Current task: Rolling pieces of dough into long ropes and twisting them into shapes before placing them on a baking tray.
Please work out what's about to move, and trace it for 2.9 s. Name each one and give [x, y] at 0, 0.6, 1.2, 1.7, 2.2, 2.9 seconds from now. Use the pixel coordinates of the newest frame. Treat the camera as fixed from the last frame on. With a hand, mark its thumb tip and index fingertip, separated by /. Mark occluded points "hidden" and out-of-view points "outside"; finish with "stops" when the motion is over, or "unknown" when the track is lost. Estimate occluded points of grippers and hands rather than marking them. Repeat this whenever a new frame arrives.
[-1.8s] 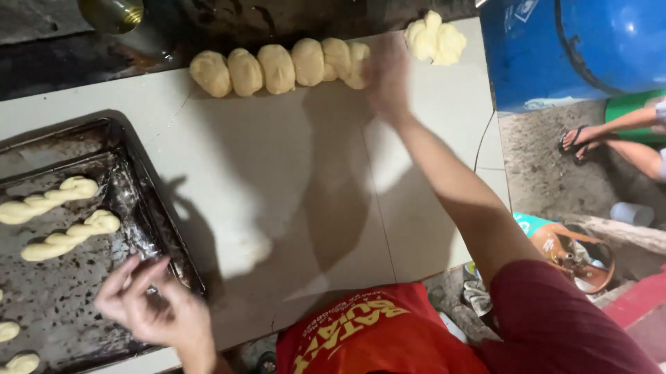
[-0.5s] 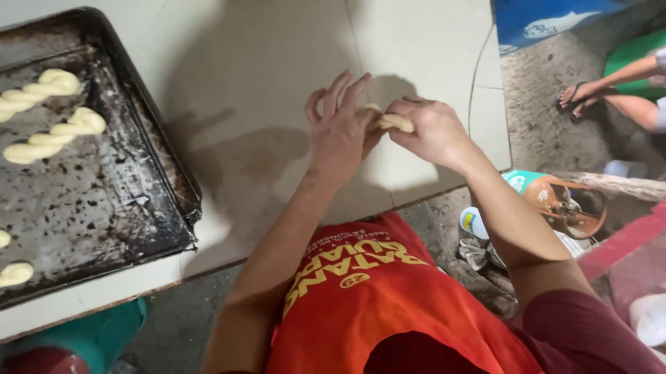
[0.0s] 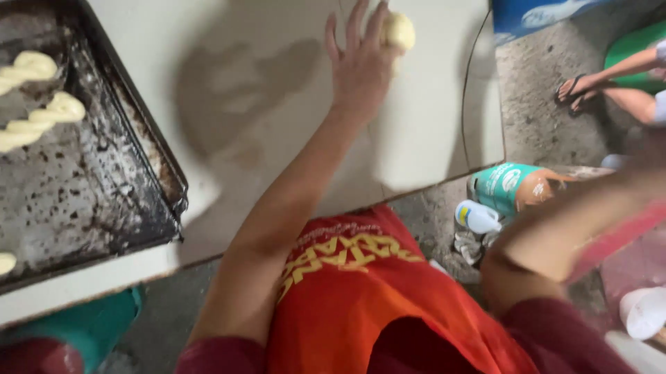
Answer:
flattened dough piece: [398, 31] [446, 44] stops
left hand: [390, 69]/[394, 57] [248, 180]/[240, 155] [261, 184]/[250, 161] [258, 190]/[244, 161] [243, 206]/[225, 181] [235, 203]/[219, 180]
right hand: [440, 97]/[439, 74] [243, 3]/outside [382, 13]/outside outside outside outside

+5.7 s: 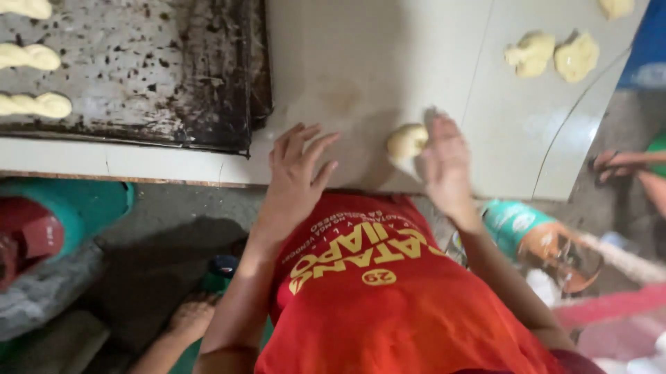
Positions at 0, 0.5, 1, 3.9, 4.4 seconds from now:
dough piece shaped into a twist: [407, 142] [444, 46] hidden [417, 128] hidden
left hand: [336, 163]/[339, 135] [329, 180]/[332, 155] [358, 137]/[363, 112] unknown
right hand: [427, 144]/[432, 116] [377, 29]/[387, 40] [393, 30]/[419, 63] [438, 102]/[451, 95] unknown

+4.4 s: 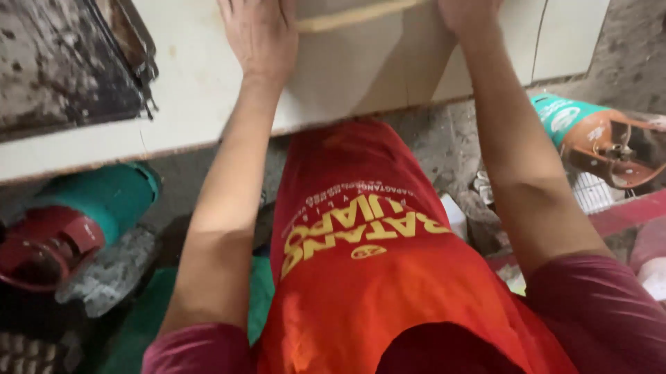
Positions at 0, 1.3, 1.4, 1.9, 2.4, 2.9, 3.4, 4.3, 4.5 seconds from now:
dough piece shaped into a twist: hidden [347, 28] [354, 24] [340, 25] [347, 26] [349, 23] [328, 20] outside [334, 8]

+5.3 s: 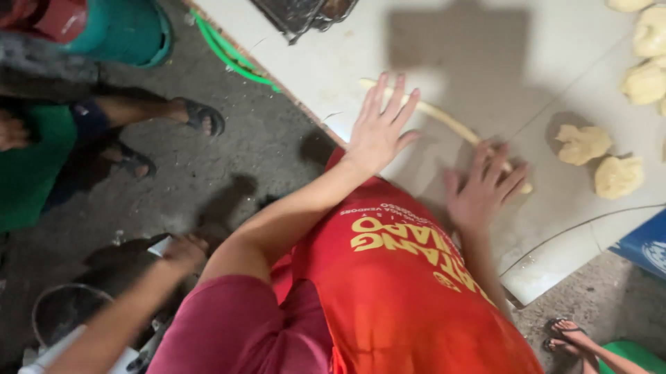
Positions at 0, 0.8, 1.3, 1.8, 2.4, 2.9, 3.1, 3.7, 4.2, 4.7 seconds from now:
dough piece shaped into a twist: [450, 122] [445, 133] [448, 88] [450, 117] [467, 122] [441, 155] [455, 134] [470, 141] [466, 136] [429, 151]
left hand: [421, 130]/[420, 88] [402, 135]/[409, 96] [436, 88]/[431, 49] [415, 86]/[401, 39] [422, 76]/[420, 26] [417, 165]/[439, 138] [445, 122]/[446, 75] [417, 85]/[409, 34] [415, 80]/[405, 24] [406, 167]/[419, 131]
right hand: [454, 163]/[492, 139] [458, 201]/[500, 180] [436, 110]/[464, 75] [464, 148]/[528, 149] [506, 164]/[565, 176] [416, 191]/[425, 160] [423, 134]/[478, 112] [502, 179]/[551, 181] [541, 175]/[584, 186] [406, 189]/[414, 169]

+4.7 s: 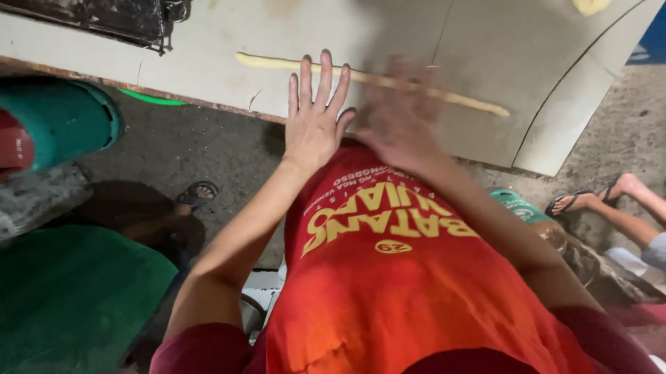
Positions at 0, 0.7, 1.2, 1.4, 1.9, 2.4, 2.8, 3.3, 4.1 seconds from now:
dough piece shaped into a twist: [369, 79] [359, 55] [386, 49] [383, 95] [378, 73] [396, 94] [403, 70] [398, 68] [386, 72]
left hand: [357, 110]/[346, 65] [297, 58]/[250, 12] [295, 33]/outside [299, 106]/[261, 61] [373, 91]/[358, 43] [323, 84]/[282, 36] [303, 53]/[261, 4] [293, 37]/outside [350, 87]/[322, 41]
right hand: [369, 131]/[367, 106] [417, 61]/[481, 35] unknown

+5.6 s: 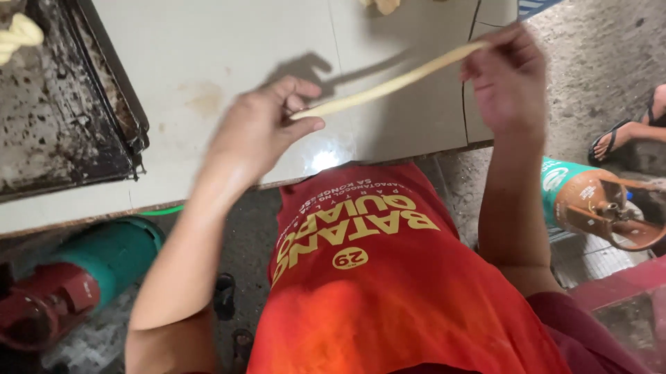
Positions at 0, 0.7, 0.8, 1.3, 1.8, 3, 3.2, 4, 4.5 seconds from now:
dough piece shaped into a twist: [390, 85] [272, 114] [274, 119] [243, 88] [230, 53] [262, 23] [263, 21] [238, 25] [162, 41]
left hand: [321, 126]/[319, 105] [237, 137]/[229, 141] [232, 134]/[223, 140] [189, 70]/[179, 72] [156, 23]/[160, 30] [286, 5]/[277, 2] [283, 1]/outside [200, 65]/[182, 27] [130, 64]/[123, 55]
right hand: [473, 53]/[484, 45] [323, 67]/[327, 66] [321, 76]/[315, 60] unknown

